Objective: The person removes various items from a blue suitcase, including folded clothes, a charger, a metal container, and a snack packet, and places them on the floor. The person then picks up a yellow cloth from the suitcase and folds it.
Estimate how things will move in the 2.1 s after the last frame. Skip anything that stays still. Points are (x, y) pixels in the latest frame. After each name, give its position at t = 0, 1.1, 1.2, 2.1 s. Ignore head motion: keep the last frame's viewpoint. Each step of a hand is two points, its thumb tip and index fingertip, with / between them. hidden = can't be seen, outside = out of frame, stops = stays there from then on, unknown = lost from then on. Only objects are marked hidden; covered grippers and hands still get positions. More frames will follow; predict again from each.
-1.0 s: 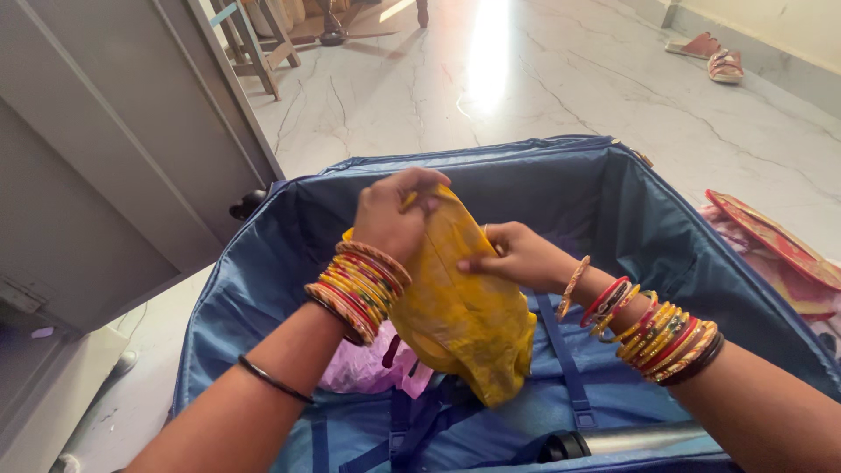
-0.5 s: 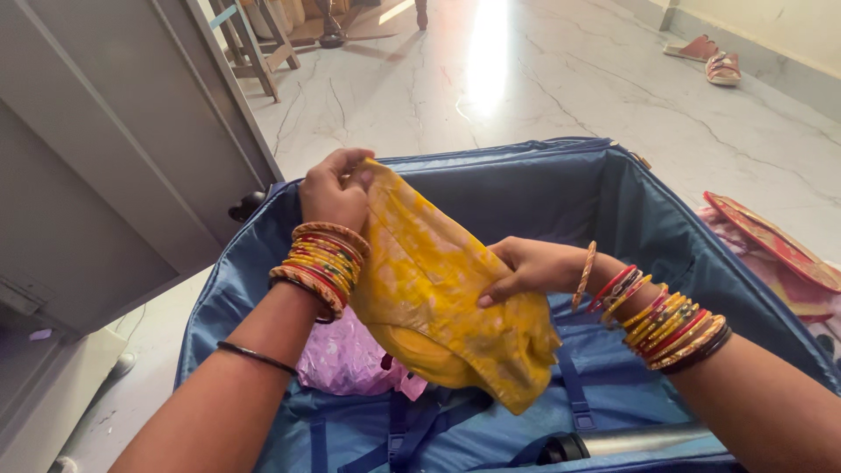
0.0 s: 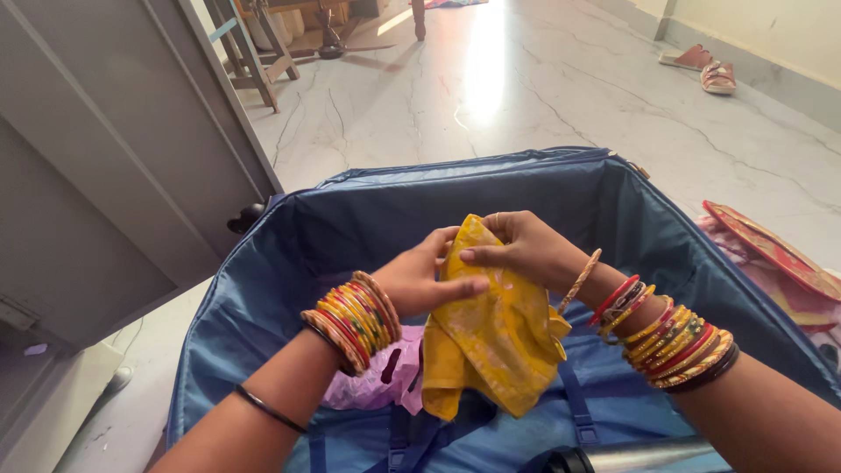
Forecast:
yellow patterned cloth: (489, 322) (459, 307) (463, 280) (492, 287)
left hand: (480, 279)/(465, 232) (454, 237)/(469, 258) (479, 239)/(470, 227) (437, 273)/(438, 266)
right hand: (463, 254)/(462, 247) (498, 240)/(447, 237) (488, 241)/(441, 256) (518, 264)/(489, 247)

